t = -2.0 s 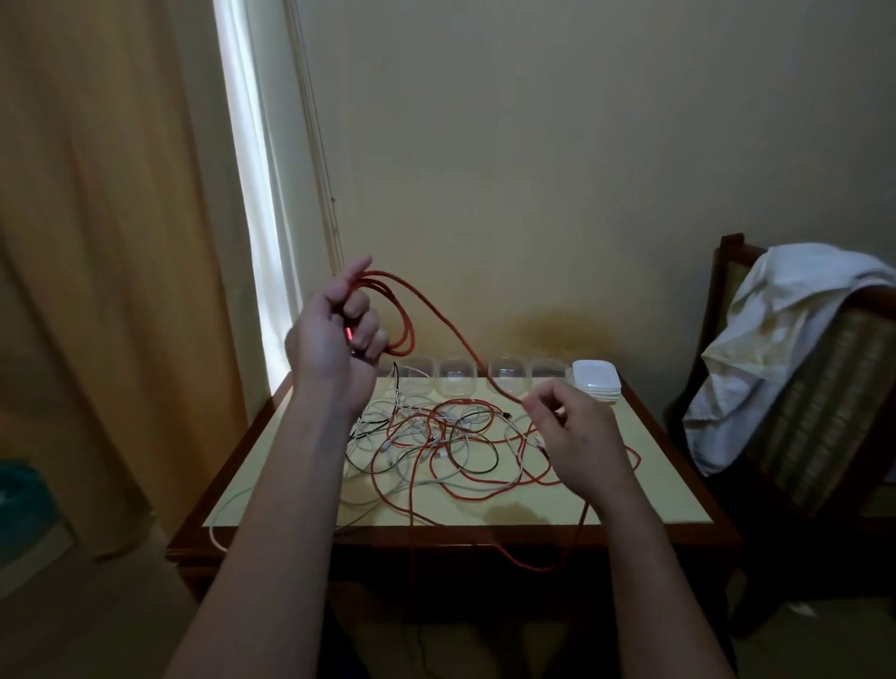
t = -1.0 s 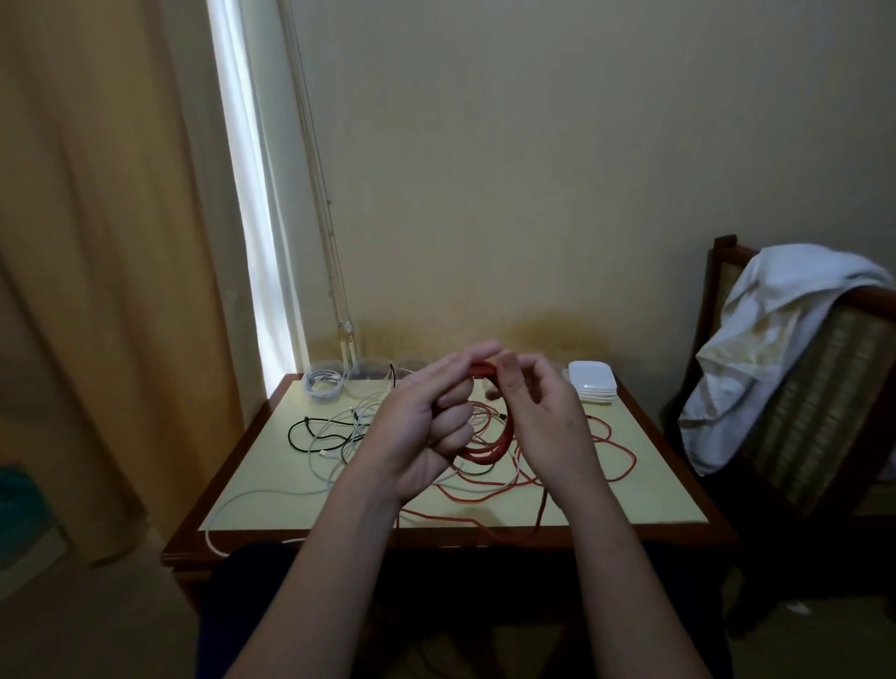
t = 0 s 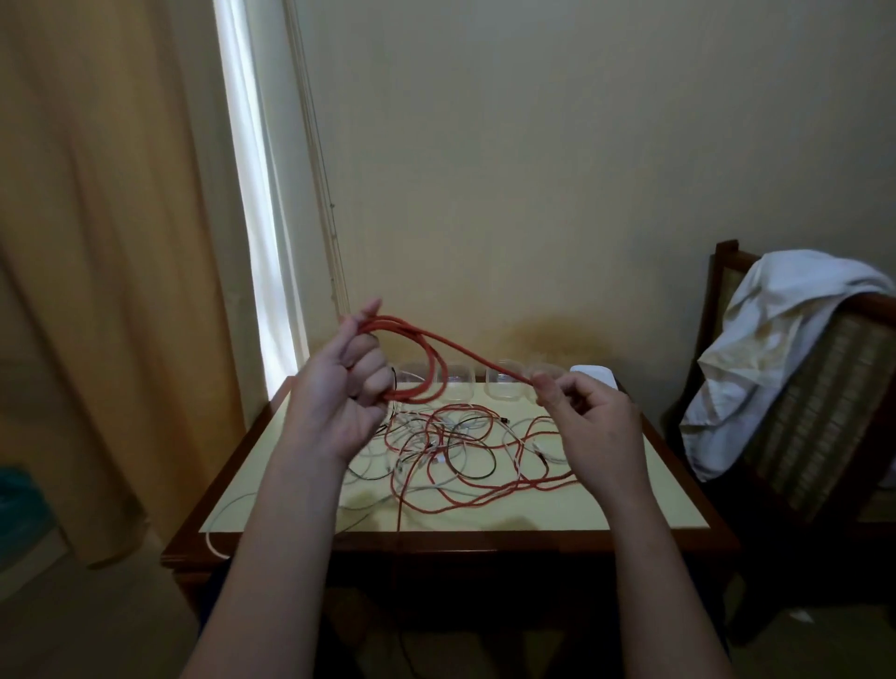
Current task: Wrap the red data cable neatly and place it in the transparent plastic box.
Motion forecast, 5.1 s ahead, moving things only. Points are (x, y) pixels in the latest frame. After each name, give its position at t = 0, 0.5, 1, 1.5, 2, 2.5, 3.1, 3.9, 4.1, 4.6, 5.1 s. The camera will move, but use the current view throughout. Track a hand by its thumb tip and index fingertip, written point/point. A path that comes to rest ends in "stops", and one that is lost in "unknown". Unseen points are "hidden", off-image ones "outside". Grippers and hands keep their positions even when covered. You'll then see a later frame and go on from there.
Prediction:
red data cable: (427, 350) (391, 341) (493, 436) (492, 438) (494, 411) (415, 352) (439, 397) (494, 424) (498, 427) (435, 381) (350, 355)
left hand: (351, 315)/(383, 302) (347, 307)/(364, 286) (478, 370)/(511, 372) (477, 355)/(509, 350) (464, 350)/(491, 340) (351, 309)/(370, 290) (421, 343)/(435, 327) (472, 361)/(503, 359) (481, 364)/(512, 363) (383, 331)/(413, 322) (296, 318)/(319, 305)
right hand: (542, 373)/(539, 408) (503, 432)/(504, 441) (500, 372)/(499, 394) (501, 370)/(491, 383) (517, 357)/(506, 397) (538, 386)/(532, 416) (502, 419)/(514, 459) (519, 367)/(484, 386) (524, 368)/(483, 382) (522, 377)/(509, 425) (522, 422)/(523, 436)

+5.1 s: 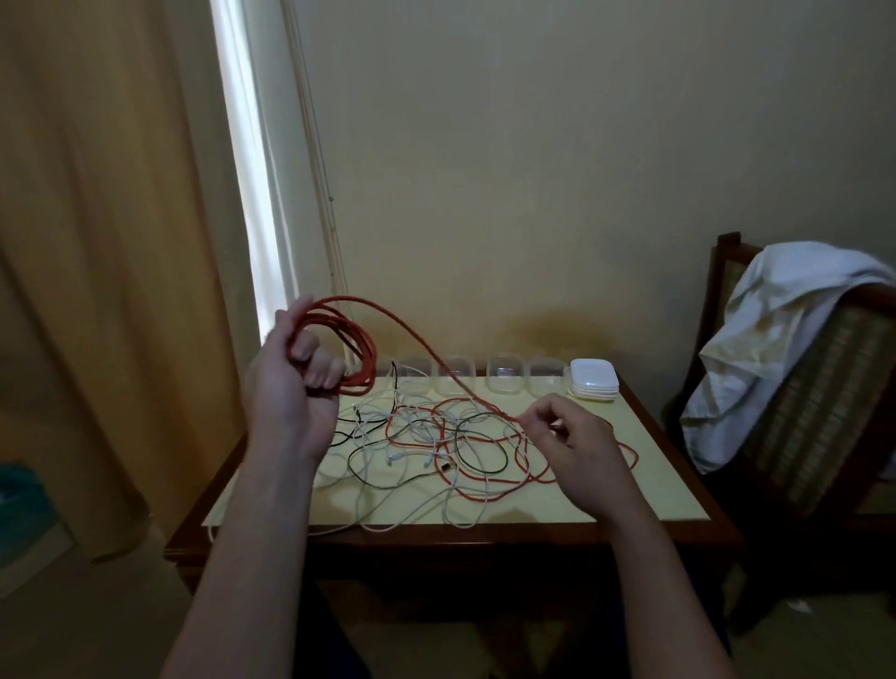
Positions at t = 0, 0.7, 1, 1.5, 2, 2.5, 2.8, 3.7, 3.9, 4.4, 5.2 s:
red data cable: (350, 347) (489, 445) (486, 436) (493, 436) (344, 348) (391, 387) (484, 454) (493, 445) (462, 394) (356, 362) (488, 447)
left hand: (295, 311)/(318, 298) (481, 374)/(513, 378) (473, 360)/(513, 365) (476, 361)/(507, 359) (275, 322)/(294, 307) (375, 332)/(391, 318) (484, 395)/(513, 390) (489, 372)/(513, 366) (414, 330)/(453, 332) (300, 333)/(306, 314) (489, 372)/(520, 382)
right hand: (523, 414)/(523, 428) (510, 365)/(508, 385) (512, 362)/(491, 386) (514, 362)/(504, 411) (525, 415)/(532, 413) (481, 423)/(480, 448) (505, 375)/(498, 396) (514, 368)/(502, 409) (535, 369)/(516, 416) (511, 426)/(519, 448) (498, 377)/(499, 392)

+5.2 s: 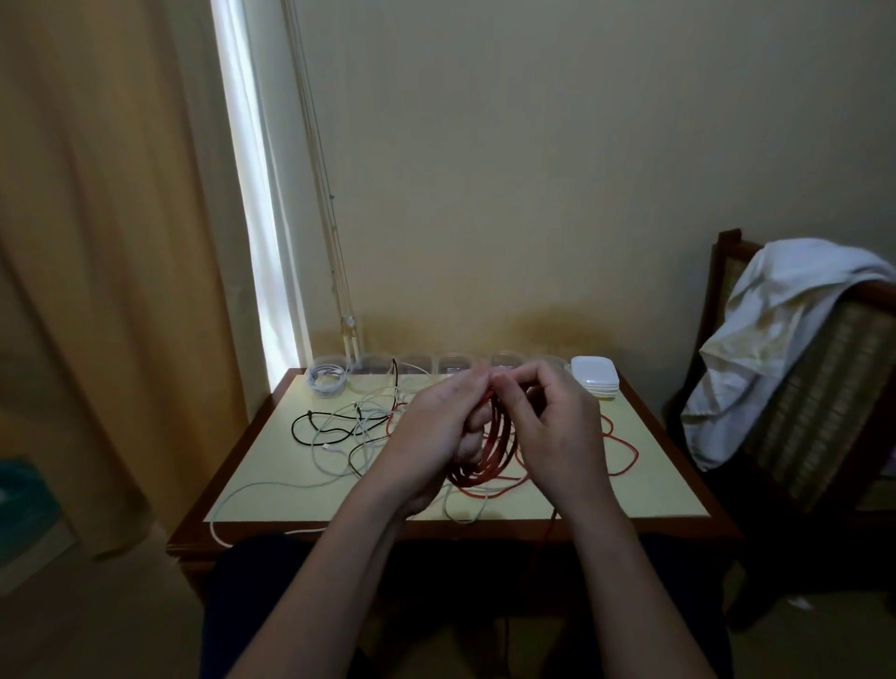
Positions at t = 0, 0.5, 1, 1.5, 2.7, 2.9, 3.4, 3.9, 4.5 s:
red data cable: (487, 442) (480, 442) (477, 444) (370, 364) (463, 437) (439, 408) (390, 377) (398, 390) (471, 469)
left hand: (489, 368)/(520, 377) (470, 375)/(500, 362) (472, 375)/(497, 370) (329, 316)/(332, 318) (456, 382)/(482, 372) (406, 351)/(441, 340) (346, 336)/(365, 320) (373, 348)/(379, 326) (474, 398)/(509, 388)
right hand: (498, 373)/(499, 387) (505, 367)/(490, 418) (502, 376)/(484, 407) (538, 406)/(537, 421) (509, 376)/(519, 405) (530, 387)/(525, 410) (514, 420)/(515, 431) (465, 446)/(472, 474) (479, 387)/(493, 396)

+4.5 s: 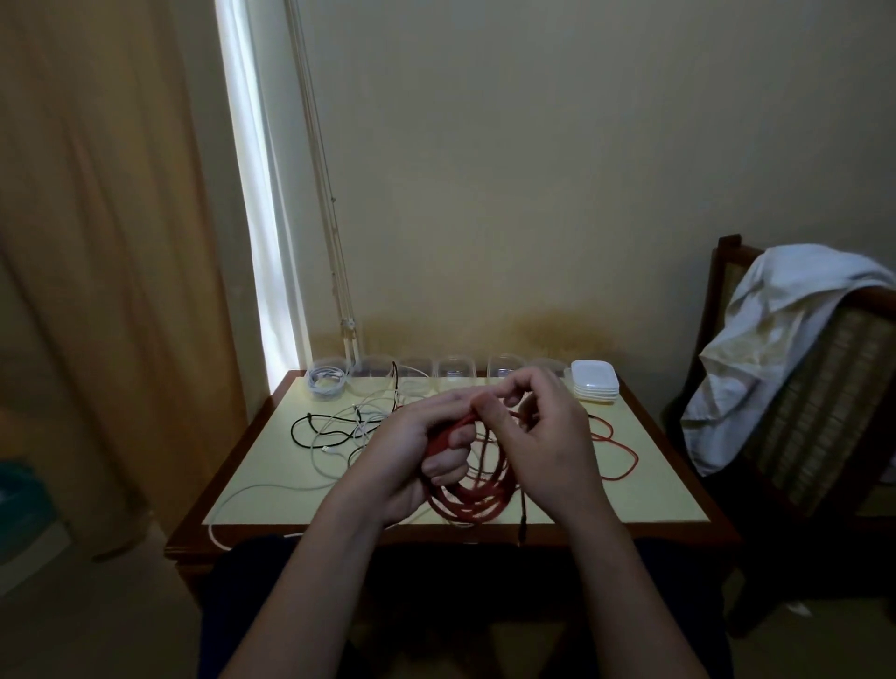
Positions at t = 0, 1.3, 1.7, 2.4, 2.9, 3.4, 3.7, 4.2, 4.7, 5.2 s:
red data cable: (473, 473) (450, 424) (466, 431) (427, 409) (427, 425) (418, 434) (412, 441) (438, 406) (456, 405) (462, 417)
left hand: (476, 402)/(511, 393) (411, 365)/(434, 374) (434, 370)/(460, 370) (400, 344)/(425, 342) (419, 351)/(444, 366) (419, 354)/(421, 391) (454, 400)/(415, 379) (417, 354)/(433, 339) (408, 358)/(427, 352) (456, 375)/(453, 359)
right hand: (481, 391)/(495, 400) (528, 412)/(525, 408) (495, 413)/(470, 413) (493, 440)/(490, 433) (567, 403)/(564, 402) (557, 413)/(554, 410) (565, 417)/(563, 414) (528, 436)/(531, 441) (480, 413)/(481, 404) (455, 424)/(451, 416)

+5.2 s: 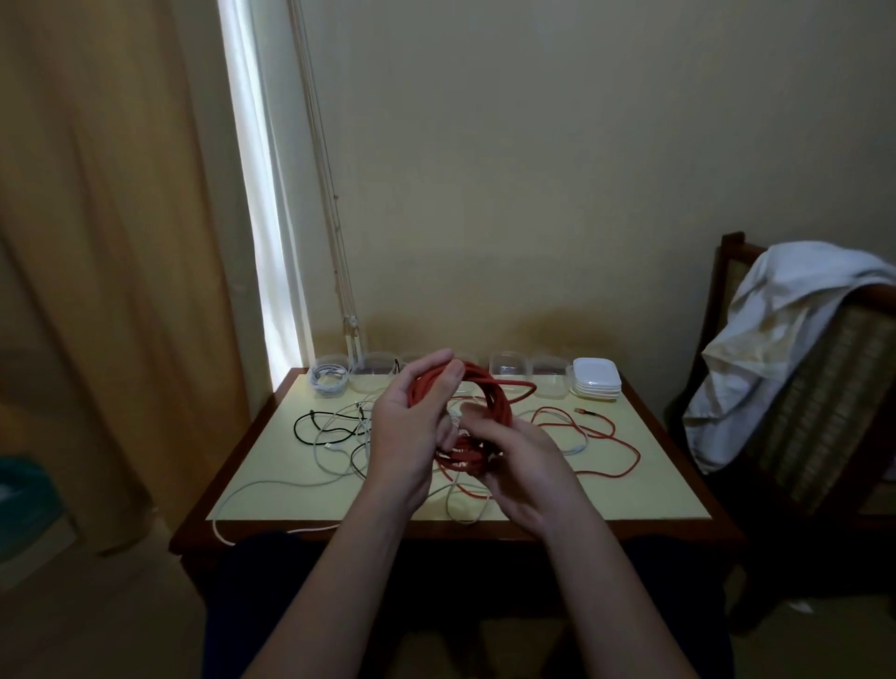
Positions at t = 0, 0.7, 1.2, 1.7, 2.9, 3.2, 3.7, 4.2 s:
red data cable: (465, 413) (416, 400) (432, 381) (454, 378) (448, 411) (439, 406) (424, 360) (383, 355)
left hand: (458, 371)/(455, 355) (388, 351)/(401, 335) (386, 336)/(400, 322) (425, 351)/(418, 325) (447, 381)/(439, 364) (428, 368)/(429, 374) (398, 355)/(407, 364) (368, 361)/(371, 362)
right hand: (458, 420)/(454, 412) (501, 432)/(495, 442) (455, 420)/(450, 418) (460, 392)/(450, 380) (450, 434)/(468, 442) (477, 435)/(465, 436) (463, 386)/(460, 377) (408, 365)/(402, 362)

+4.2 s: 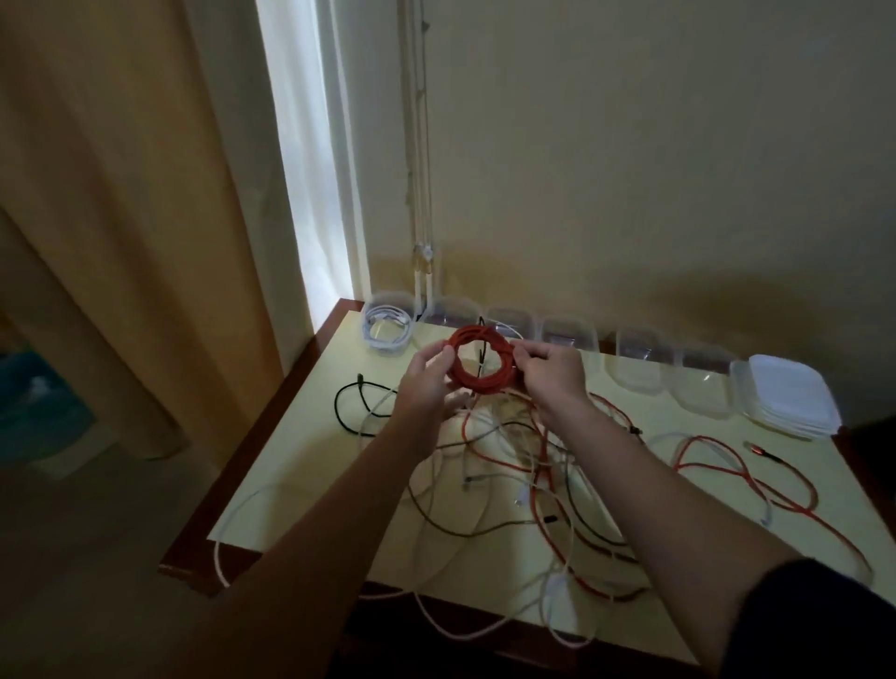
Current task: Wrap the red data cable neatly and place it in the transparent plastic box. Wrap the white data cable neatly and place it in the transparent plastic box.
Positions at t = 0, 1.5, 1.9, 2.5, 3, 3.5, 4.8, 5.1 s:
red data cable: (482, 358) (439, 325) (443, 325) (457, 333) stops
white data cable: (511, 483) (511, 483) (511, 483) (511, 483) (549, 473) (598, 341) (678, 261) (700, 284)
left hand: (452, 349)/(455, 346) (440, 368)/(431, 335) (445, 363)/(435, 331) (460, 485)/(432, 487) (564, 510)/(557, 531) (580, 314)/(578, 347) (740, 457)/(712, 370) (745, 372)/(732, 382)
right hand: (510, 353)/(502, 348) (429, 325)/(450, 320) (442, 327)/(449, 313) (574, 529)/(547, 513) (598, 502)/(580, 492) (750, 417)/(728, 385) (859, 266)/(814, 266) outside/(883, 258)

